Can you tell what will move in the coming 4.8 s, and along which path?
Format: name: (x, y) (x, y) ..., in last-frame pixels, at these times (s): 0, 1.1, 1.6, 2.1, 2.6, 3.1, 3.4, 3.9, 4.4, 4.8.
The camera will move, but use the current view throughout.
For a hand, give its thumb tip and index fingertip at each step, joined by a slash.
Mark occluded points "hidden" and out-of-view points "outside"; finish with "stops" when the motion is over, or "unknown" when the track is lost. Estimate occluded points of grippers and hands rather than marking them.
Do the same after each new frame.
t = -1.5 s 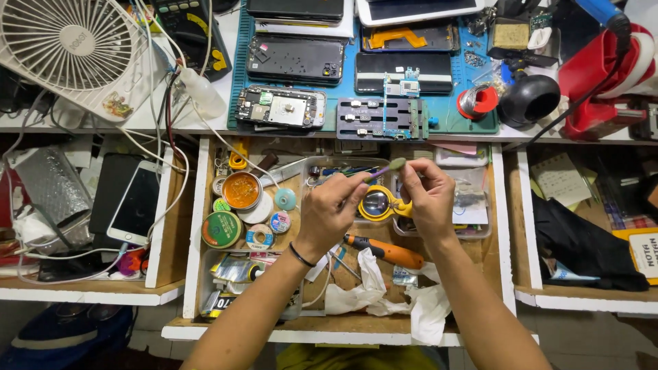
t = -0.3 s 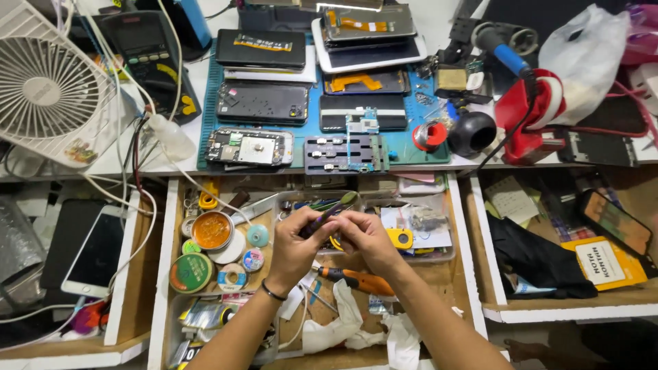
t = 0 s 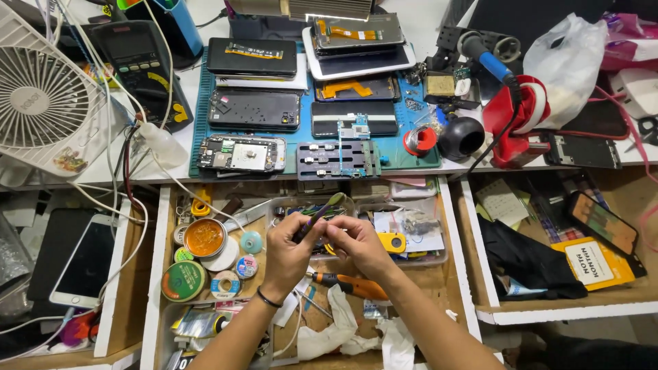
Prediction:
purple and green toothbrush: (315, 218) (325, 213) (331, 216) (332, 220) (305, 232) hidden hidden hidden hidden hidden
tiny metal connector part: hidden (358, 203) (357, 202) (357, 201) (357, 200) (330, 228) (333, 223) (331, 227) (327, 219) (331, 219)
left hand: (325, 224)/(323, 233) (321, 224)/(325, 212) (324, 227)/(329, 214) (325, 231)/(329, 220) (293, 240)/(297, 231) (331, 235)/(332, 229) (333, 229)/(335, 231) (334, 233)/(333, 226) (321, 221)/(326, 213) (326, 226)/(332, 213)
right hand: (328, 229)/(318, 232) (360, 203)/(351, 207) (358, 203)/(348, 208) (357, 204)/(347, 207) (362, 198)/(352, 203) (334, 224)/(330, 243) (335, 223)/(328, 237) (332, 221)/(328, 234) (328, 222)/(318, 227) (335, 220)/(327, 229)

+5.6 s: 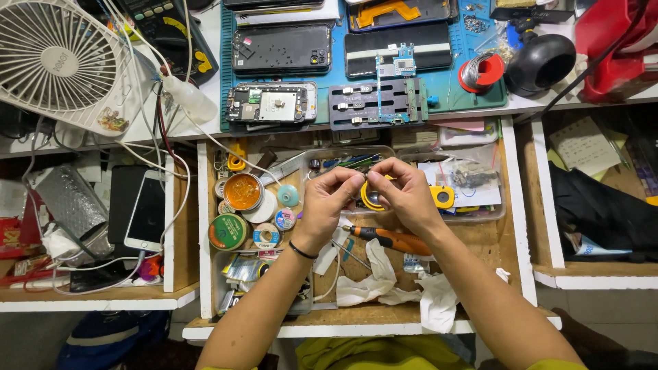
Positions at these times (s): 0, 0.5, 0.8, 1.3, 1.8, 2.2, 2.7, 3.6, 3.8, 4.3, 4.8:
tiny metal connector part: (366, 174) (365, 175) (368, 177) (364, 177) (366, 178) (362, 173) (361, 170) (391, 127) (402, 120) (406, 116) (400, 118)
left hand: (362, 178)/(363, 180) (366, 179)/(359, 167) (369, 184)/(371, 176) (364, 181)/(365, 174) (366, 182)/(369, 175) (360, 177)/(359, 167) (355, 173)/(358, 169) (386, 128)/(393, 126) (395, 118)/(401, 120) (403, 122)/(405, 124) (396, 125)/(397, 124)
right hand: (371, 176)/(366, 177) (370, 176)/(367, 178) (372, 178)/(367, 180) (370, 177)/(362, 178) (370, 176)/(368, 179) (396, 154)/(390, 137) (401, 151)/(397, 132) (420, 139)/(409, 136) (424, 138)/(413, 134) (419, 142)/(406, 138) (418, 143)/(406, 138)

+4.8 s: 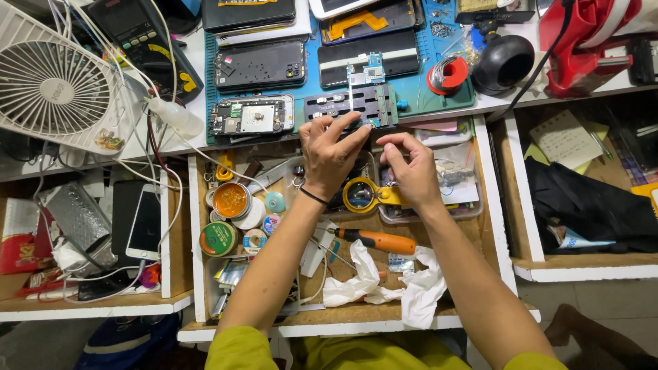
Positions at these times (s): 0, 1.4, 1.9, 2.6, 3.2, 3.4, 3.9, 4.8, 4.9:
curved metal tweezers: hidden hidden hidden hidden hidden hidden (327, 169) (360, 165) (365, 160)
left hand: (366, 131)/(367, 130) (353, 137)/(361, 128) (324, 204)/(322, 184) (318, 183)/(315, 178) (333, 179)/(329, 174) (335, 179)/(328, 174) (324, 181)/(326, 164) (357, 182)/(359, 160) (362, 179)/(366, 156)
right hand: (389, 146)/(378, 142) (391, 145)/(379, 141) (400, 139)/(395, 119) (393, 146)/(381, 141) (392, 147)/(380, 141) (393, 146)/(380, 140) (392, 147)/(379, 141) (357, 168)/(353, 180) (362, 161)/(362, 185)

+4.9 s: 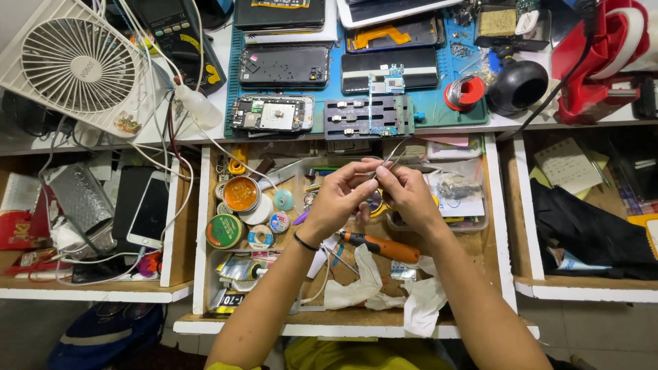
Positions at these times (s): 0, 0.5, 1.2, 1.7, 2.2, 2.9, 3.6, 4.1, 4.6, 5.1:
curved metal tweezers: (380, 165) (350, 145) (353, 141) (352, 142) (353, 142) (319, 138) (190, 244) (195, 238) (207, 215) (206, 205)
left hand: (376, 183)/(381, 162) (348, 150)/(357, 137) (343, 149)/(357, 137) (343, 150)/(356, 138) (341, 150)/(356, 137) (313, 148)/(318, 134) (200, 246)/(189, 223) (203, 228)/(195, 204) (218, 209)/(216, 197) (218, 198)/(218, 200)
right hand: (377, 166)/(375, 190) (411, 149)/(403, 137) (400, 156)/(397, 130) (402, 157)/(396, 130) (402, 156)/(396, 130) (397, 159)/(395, 126) (397, 161)/(401, 125) (395, 161)/(397, 127) (396, 161)/(398, 126) (396, 161)/(401, 124)

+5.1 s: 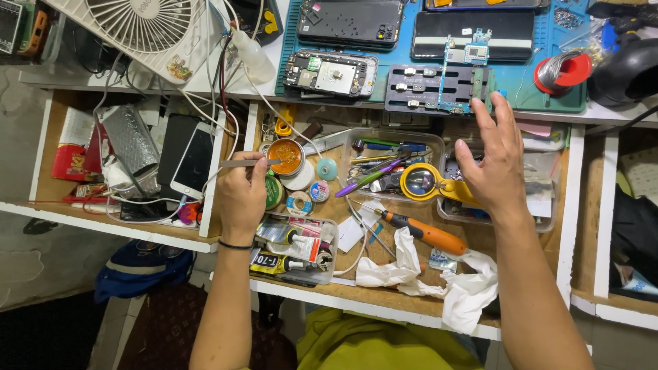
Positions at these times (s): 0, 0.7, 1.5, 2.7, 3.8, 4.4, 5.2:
curved metal tweezers: (250, 163) (250, 160) (237, 161) (256, 167) stops
left hand: (262, 158)/(261, 160) (260, 155)/(260, 157) (249, 154)/(251, 155) (266, 165)/(263, 164) stops

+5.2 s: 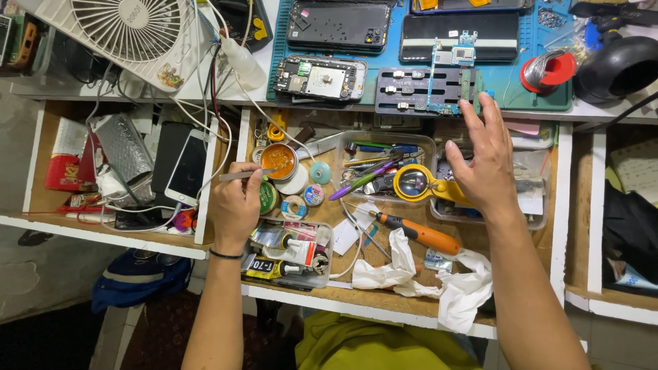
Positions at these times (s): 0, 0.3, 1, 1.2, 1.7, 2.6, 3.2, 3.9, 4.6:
curved metal tweezers: (248, 174) (246, 174) (232, 171) (239, 171) (248, 165) (232, 163) (308, 135) (391, 129) (396, 129)
left hand: (258, 170)/(257, 171) (256, 169)/(256, 171) (242, 164)/(244, 166) (247, 165)/(248, 165) (258, 160)/(257, 162) (242, 157)/(245, 159) (313, 129)/(312, 128) (405, 121)/(403, 117) (409, 123)/(407, 120)
right hand: (450, 144)/(461, 103) (449, 143)/(461, 102) (448, 144)/(461, 103) (449, 144)/(461, 103) (448, 144)/(461, 103) (448, 143)/(461, 102) (448, 143)/(459, 100) (447, 143)/(449, 110) (448, 143)/(446, 112)

